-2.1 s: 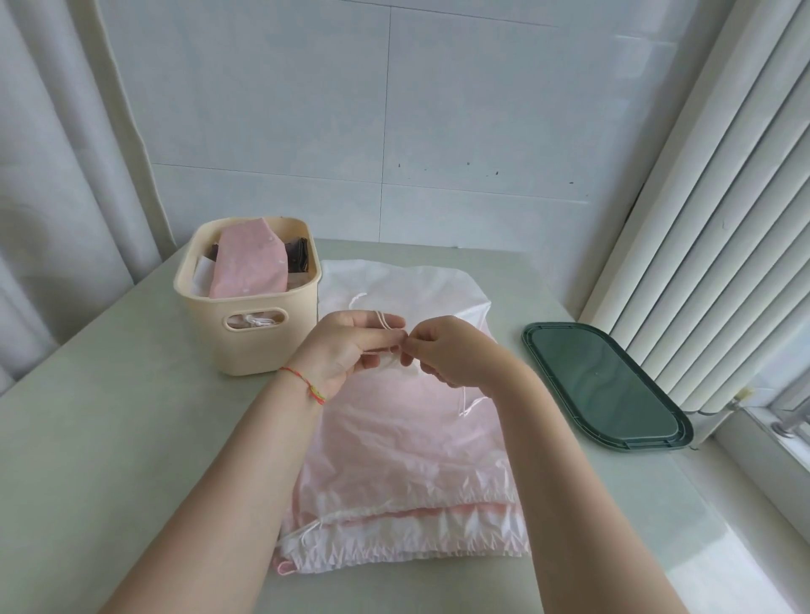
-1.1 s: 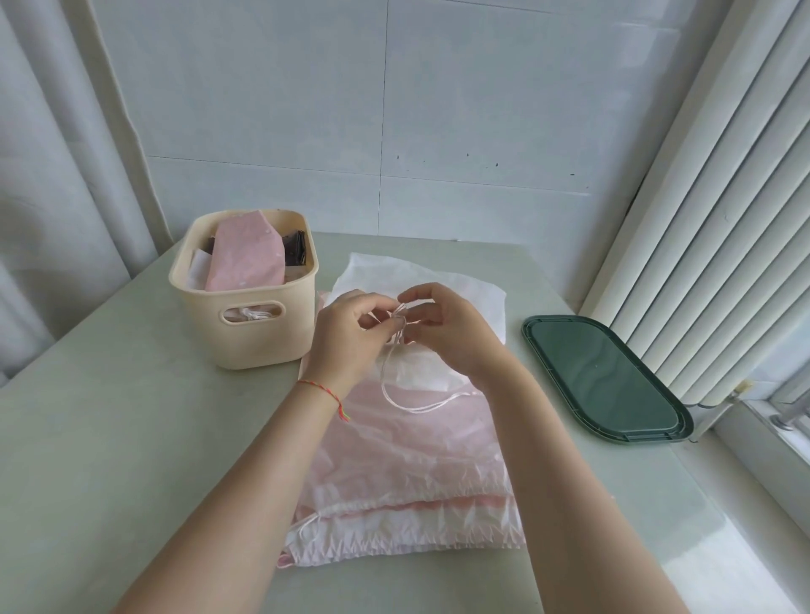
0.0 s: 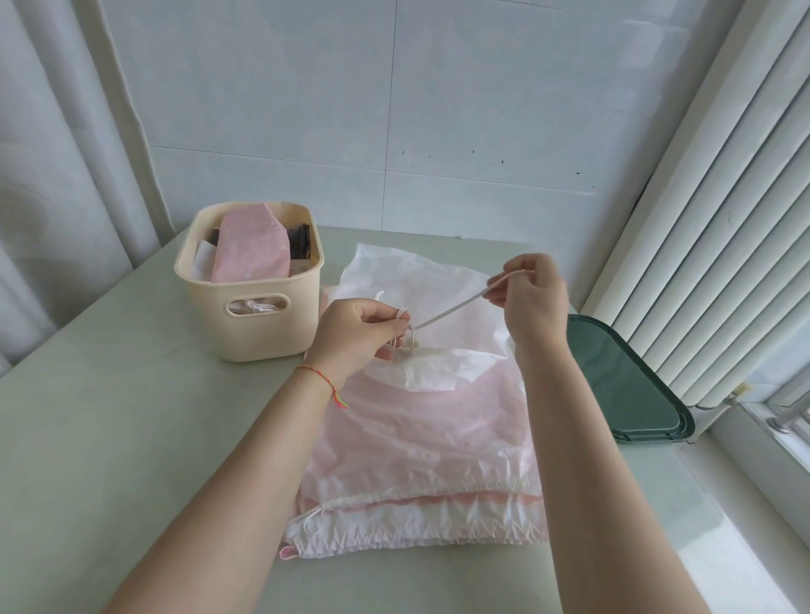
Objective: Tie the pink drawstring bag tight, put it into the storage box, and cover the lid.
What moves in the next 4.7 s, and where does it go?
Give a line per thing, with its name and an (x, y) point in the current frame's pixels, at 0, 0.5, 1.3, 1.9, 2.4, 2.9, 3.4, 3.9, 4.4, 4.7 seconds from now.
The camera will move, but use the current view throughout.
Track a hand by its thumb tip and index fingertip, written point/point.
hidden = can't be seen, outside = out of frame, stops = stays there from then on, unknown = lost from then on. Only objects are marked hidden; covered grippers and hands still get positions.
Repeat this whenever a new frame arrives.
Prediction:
white translucent drawstring bag: (424, 310) (420, 305) (419, 298) (420, 297) (422, 297) (419, 294) (404, 306) (439, 290) (419, 297) (431, 288)
left hand: (406, 320)/(406, 324) (390, 310)/(391, 325) (424, 346)/(387, 374) (418, 352)/(420, 364) (396, 337)/(399, 350) (410, 314)/(429, 323) (422, 336)/(402, 364) (394, 318)/(399, 335) (395, 317)/(398, 313) (403, 318)/(388, 315)
right hand: (522, 286)/(505, 268) (431, 320)/(435, 333) (431, 344)/(425, 343) (433, 343)/(424, 342) (439, 336)/(429, 336) (430, 340)/(421, 342) (432, 292)/(421, 279) (405, 330)/(399, 323) (426, 332)/(425, 316) (410, 333)/(413, 324)

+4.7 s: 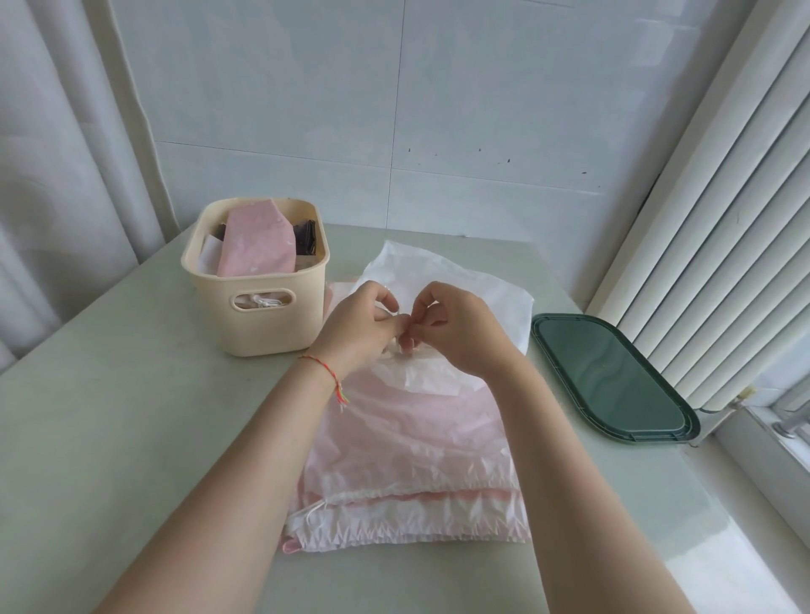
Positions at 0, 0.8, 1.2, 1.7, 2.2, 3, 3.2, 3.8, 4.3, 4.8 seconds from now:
white translucent drawstring bag: (437, 285) (441, 291) (478, 298) (526, 334) (523, 333) (520, 341) (508, 334) (440, 378) (435, 376) (430, 359)
left hand: (407, 315)/(393, 311) (409, 325)/(396, 342) (417, 337)/(412, 339) (436, 342)/(421, 326) (411, 318)/(407, 337) (396, 347)/(370, 344) (382, 341)/(411, 304) (416, 358)/(370, 374) (423, 325)/(415, 323) (424, 357)/(432, 343)
right hand: (415, 330)/(418, 321) (430, 327)/(412, 332) (426, 331)/(423, 341) (427, 332)/(423, 343) (428, 334)/(428, 343) (454, 326)/(449, 330) (428, 330)/(425, 335) (450, 359)/(451, 334) (455, 351)/(477, 372) (427, 351)/(426, 345)

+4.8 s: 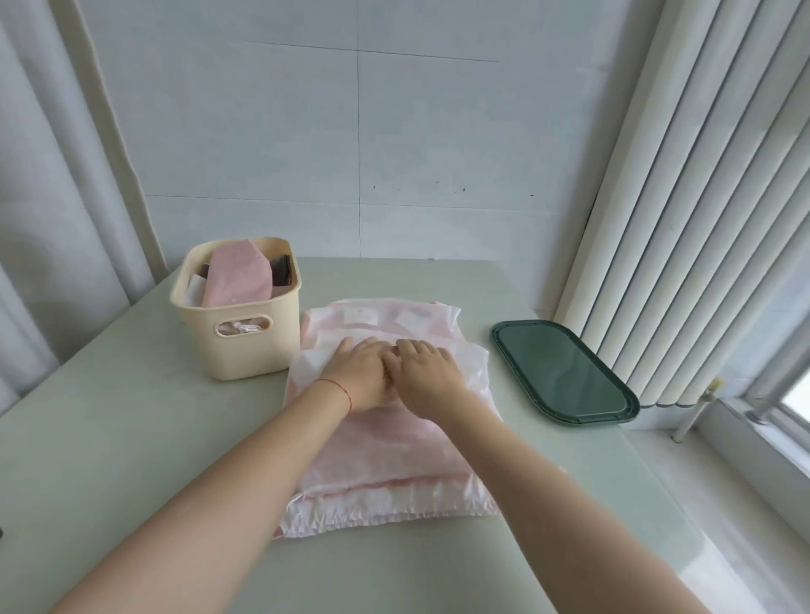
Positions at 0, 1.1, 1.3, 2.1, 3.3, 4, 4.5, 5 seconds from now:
white translucent drawstring bag: (399, 367) (396, 364) (399, 361) (401, 402) (405, 375) (405, 386) (409, 390) (396, 395)
left hand: (393, 366)/(401, 354) (386, 346)/(389, 330) (387, 344)/(375, 333) (400, 395)/(401, 393) (390, 338)/(379, 358) (395, 368)/(388, 345) (398, 374)/(361, 343) (371, 382)/(361, 385)
right hand: (393, 359)/(395, 356) (410, 358)/(420, 339) (415, 358)/(418, 339) (409, 388)/(423, 383) (435, 352)/(430, 356) (420, 359)/(421, 351) (398, 372)/(422, 367) (390, 381)/(407, 375)

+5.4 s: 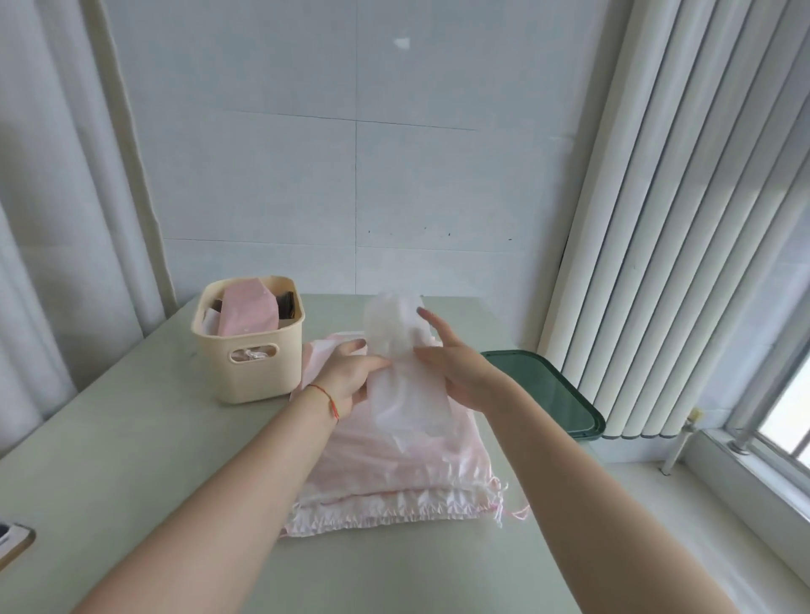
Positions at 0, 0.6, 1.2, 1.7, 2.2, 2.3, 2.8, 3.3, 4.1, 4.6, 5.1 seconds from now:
white translucent drawstring bag: (405, 367) (286, 294) (238, 326) (249, 323) (246, 322) (246, 318) (248, 309) stops
translucent drawstring bag with white labels: (390, 446) (390, 446) (390, 446) (390, 446) (390, 446) (390, 446) (390, 446) (384, 386) (381, 365) (383, 368) (383, 380)
left hand: (398, 362)/(384, 346) (261, 337)/(248, 355) (238, 315)/(253, 303) (226, 349)/(242, 333) (227, 349)/(229, 351) (233, 321)/(239, 322) (364, 375)/(370, 362) (343, 446)/(342, 428) (289, 412)/(288, 431) (288, 400)/(281, 447) (298, 407)/(289, 426)
right hand: (414, 351)/(412, 319) (310, 277)/(291, 260) (249, 316)/(253, 288) (259, 348)/(260, 315) (251, 345)/(255, 325) (249, 343)/(264, 309) (360, 462)/(369, 409) (377, 455)/(389, 406) (434, 418)/(447, 440) (491, 415)/(492, 414) (486, 385)/(484, 409)

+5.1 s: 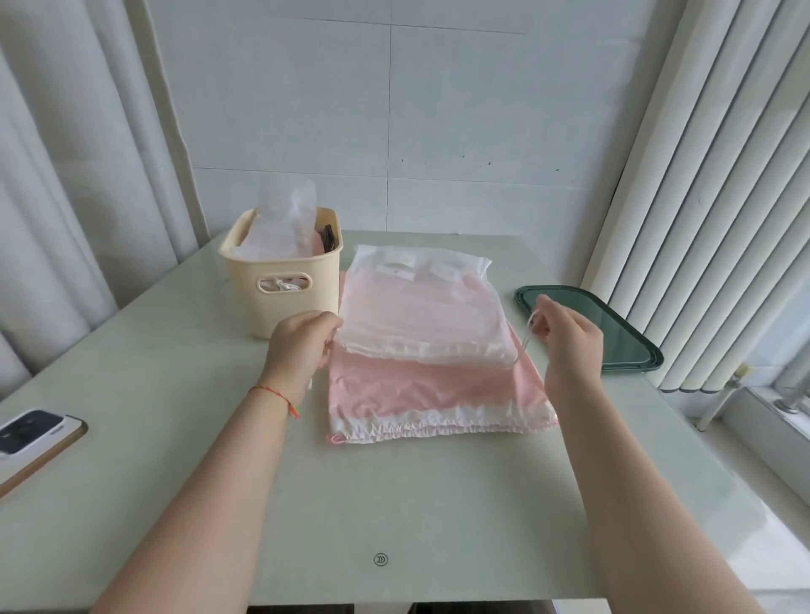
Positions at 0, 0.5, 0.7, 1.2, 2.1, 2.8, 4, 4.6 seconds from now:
left hand: (336, 321)/(328, 337) (333, 319)/(331, 349) (348, 332)/(328, 360) (373, 349)/(337, 359) (439, 245)/(424, 221) (427, 321)/(415, 340) (417, 318)/(426, 328) (432, 320)/(439, 340)
right hand: (539, 305)/(537, 328) (517, 313)/(525, 351) (518, 323)/(530, 356) (485, 327)/(519, 346) (455, 236)/(452, 226) (431, 341)/(465, 343) (456, 306)/(460, 298) (424, 277)/(385, 253)

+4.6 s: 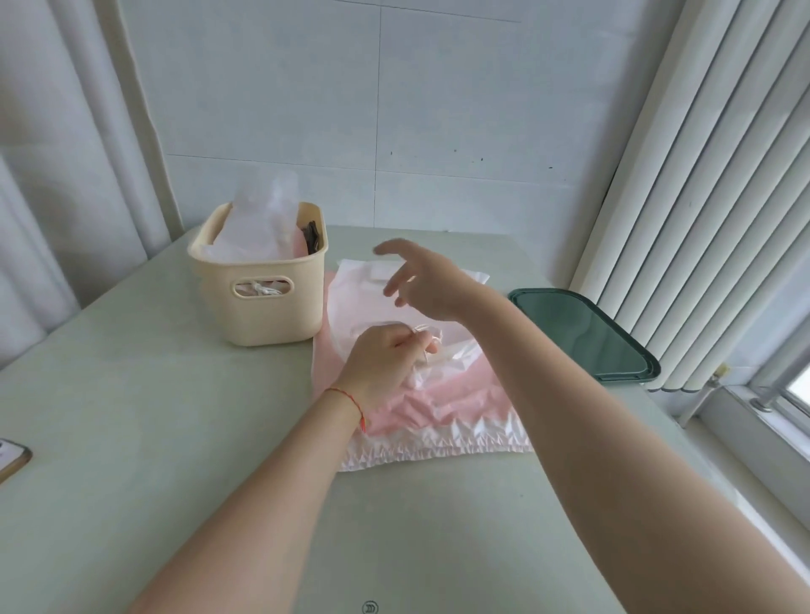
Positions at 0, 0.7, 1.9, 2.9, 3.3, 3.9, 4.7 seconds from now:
translucent drawstring bag with white labels: (395, 314) (413, 309) (418, 312) (414, 314) (414, 314) (416, 320) (421, 307)
left hand: (426, 330)/(433, 351) (410, 322)/(421, 345) (419, 349)/(431, 339) (411, 340)/(419, 335) (407, 331)/(409, 341) (403, 335)/(402, 353) (377, 323)/(374, 336)
right hand: (417, 283)/(375, 256) (418, 334)/(419, 351) (425, 350)/(423, 349) (415, 353)/(410, 348) (438, 336)/(440, 337) (518, 284)/(491, 290) (454, 341)/(453, 343)

